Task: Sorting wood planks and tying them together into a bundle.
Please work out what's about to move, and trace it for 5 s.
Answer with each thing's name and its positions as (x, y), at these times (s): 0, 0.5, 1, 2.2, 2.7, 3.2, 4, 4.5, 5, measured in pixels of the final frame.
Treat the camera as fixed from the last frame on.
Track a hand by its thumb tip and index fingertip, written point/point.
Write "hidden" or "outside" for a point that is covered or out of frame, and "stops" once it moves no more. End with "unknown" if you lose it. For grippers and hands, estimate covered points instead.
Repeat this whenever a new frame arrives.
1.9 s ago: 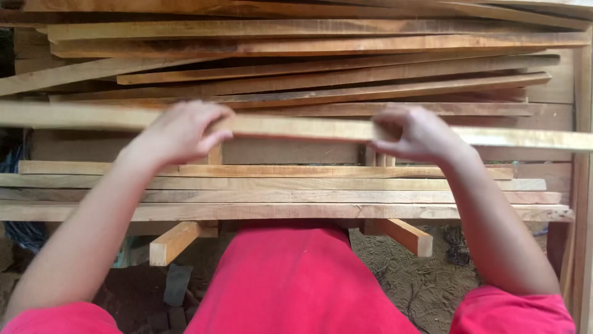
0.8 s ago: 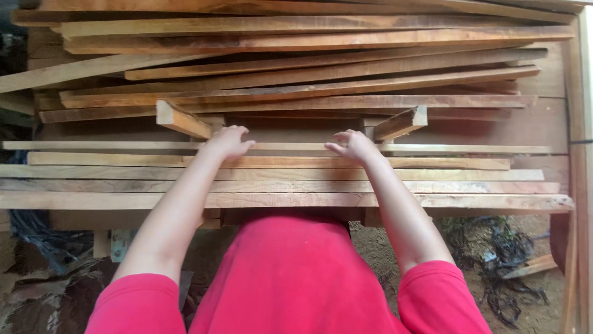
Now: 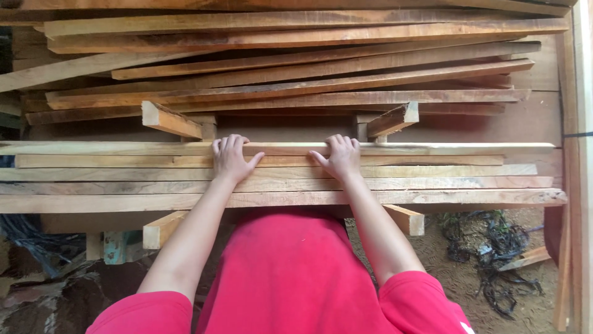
pale greenish-yellow plank: (276, 148) (281, 162) (280, 176) (280, 185) (285, 182) (289, 182) (282, 184) stops
left hand: (261, 155)/(248, 141) (264, 169)/(255, 156) (265, 174)/(258, 174) (263, 175)/(259, 178) (262, 173)/(258, 178) (266, 174)/(260, 178) (264, 180)/(256, 155) (270, 166)/(257, 156) (264, 143)/(259, 148)
right hand: (312, 154)/(326, 143) (320, 166)/(326, 155) (322, 174)/(331, 178) (322, 177)/(328, 178) (323, 173)/(330, 178) (324, 174)/(329, 178) (326, 176)/(328, 166) (315, 165)/(329, 154) (302, 137)/(312, 140)

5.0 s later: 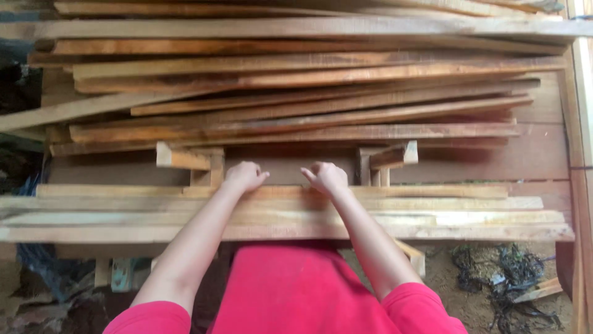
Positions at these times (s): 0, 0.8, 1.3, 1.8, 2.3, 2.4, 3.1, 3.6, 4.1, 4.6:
long pinkish plank: (296, 27) (292, 51) (280, 150) (284, 177) (275, 178) (276, 178) (278, 181) (282, 190) (284, 199) (280, 200)
left hand: (265, 176)/(260, 180) (247, 53)/(243, 38) (228, 159)/(225, 144) (240, 186)/(236, 172) (259, 163)/(252, 157) (263, 168)/(254, 172) (264, 184)/(255, 170) (268, 197)/(261, 181) (265, 204)/(258, 191) (269, 208)/(259, 193)
right hand: (302, 172)/(312, 173) (326, 63)/(343, 53) (329, 165)/(337, 145) (321, 189)/(326, 173) (304, 178)/(313, 173) (303, 177)/(315, 177) (301, 185)/(312, 174) (303, 199)/(315, 185) (303, 207)/(310, 195) (303, 207)/(305, 195)

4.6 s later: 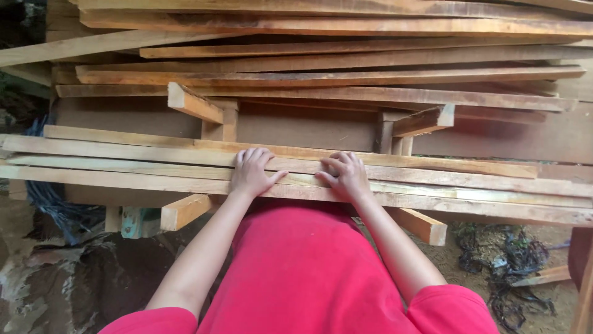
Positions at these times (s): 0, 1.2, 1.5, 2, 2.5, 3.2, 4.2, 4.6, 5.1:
plank with rough pitted end: (295, 192) (295, 192) (295, 192) (295, 192) (301, 193) (306, 152) stops
left hand: (284, 173)/(274, 157) (284, 170)/(275, 159) (286, 171)/(275, 159) (284, 169)/(275, 159) (287, 203)/(284, 170) (280, 160)/(280, 143) (289, 169)/(278, 148) (289, 168)/(281, 145) (299, 187)/(288, 147)
right hand: (319, 175)/(322, 162) (323, 171)/(328, 162) (323, 173)/(329, 165) (322, 172)/(329, 166) (316, 192)/(322, 168) (327, 165)/(329, 149) (316, 164)/(324, 150) (314, 167)/(324, 149) (312, 165)/(323, 147)

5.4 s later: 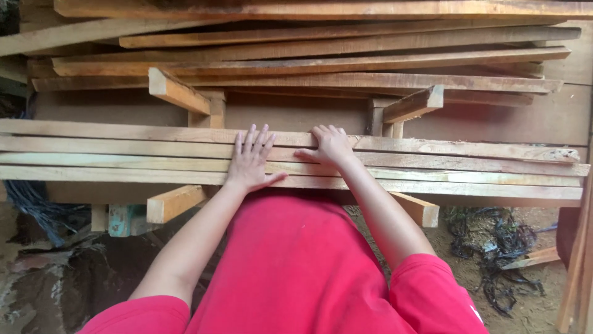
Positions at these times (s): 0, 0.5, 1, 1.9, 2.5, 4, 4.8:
left hand: (287, 175)/(273, 135) (284, 148)/(269, 133) (287, 168)/(271, 131) (292, 169)/(274, 133) (291, 168)/(274, 133) (273, 193)/(279, 153) (266, 171)/(281, 148)
right hand: (298, 154)/(310, 135) (308, 149)/(318, 143) (309, 156)/(318, 142) (296, 148)/(307, 145) (298, 153)/(307, 148) (318, 167)/(317, 170) (349, 165)/(339, 174)

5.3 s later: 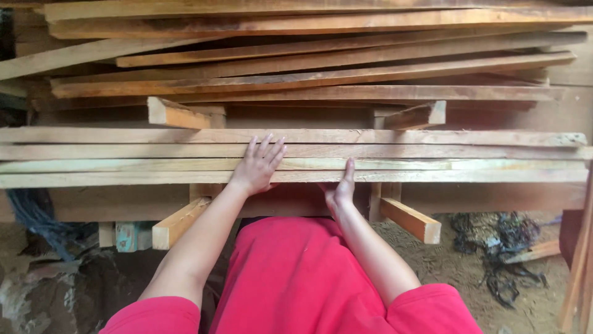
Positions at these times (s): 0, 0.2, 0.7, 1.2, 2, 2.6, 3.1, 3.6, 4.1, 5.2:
pale greenish-yellow plank: (295, 164) (297, 162) (276, 164) stops
long pinkish plank: (296, 150) (300, 149) (280, 150) (273, 146) (273, 146) (273, 146) (273, 146) (273, 146) (406, 154) (394, 153)
plank with rough pitted end: (293, 136) (295, 135) (280, 136) stops
pale straight plank: (295, 176) (297, 174) (275, 176) stops
left hand: (267, 183)/(285, 147) (271, 186)/(284, 146) (353, 159)/(344, 130) (363, 155)/(343, 123) (438, 157)/(420, 143) (477, 167)/(463, 133) (472, 164)/(460, 134) (470, 162)/(461, 134) (470, 161)/(461, 133) (478, 159)/(468, 132)
right hand: (354, 155)/(345, 166) (352, 148)/(351, 170) (465, 150)/(462, 135) (432, 169)/(452, 132) (516, 157)/(543, 142) (547, 150)/(528, 148) (534, 153)/(532, 151) (546, 155)/(538, 155) (543, 155)/(542, 151) (534, 154)/(527, 149)

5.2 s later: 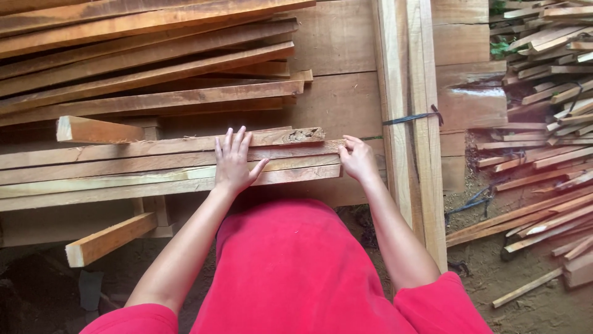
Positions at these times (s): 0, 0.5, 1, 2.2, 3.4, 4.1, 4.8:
long pinkish plank: (107, 168) (111, 165) (111, 165) (111, 165) (110, 160) (71, 167) (71, 167)
plank with rough pitted end: (97, 152) (97, 152) (101, 152) (107, 153) (109, 144) (105, 148) (83, 146)
left hand: (268, 161)/(250, 134) (268, 148)/(257, 131) (268, 147)/(258, 131) (266, 150)/(249, 134) (267, 164)/(255, 132) stops
right hand: (342, 149)/(342, 144) (344, 142)/(340, 144) (345, 143)/(343, 143) (338, 139)/(338, 142) (325, 148)/(330, 147) (329, 132)/(325, 133) (288, 138)/(292, 136)

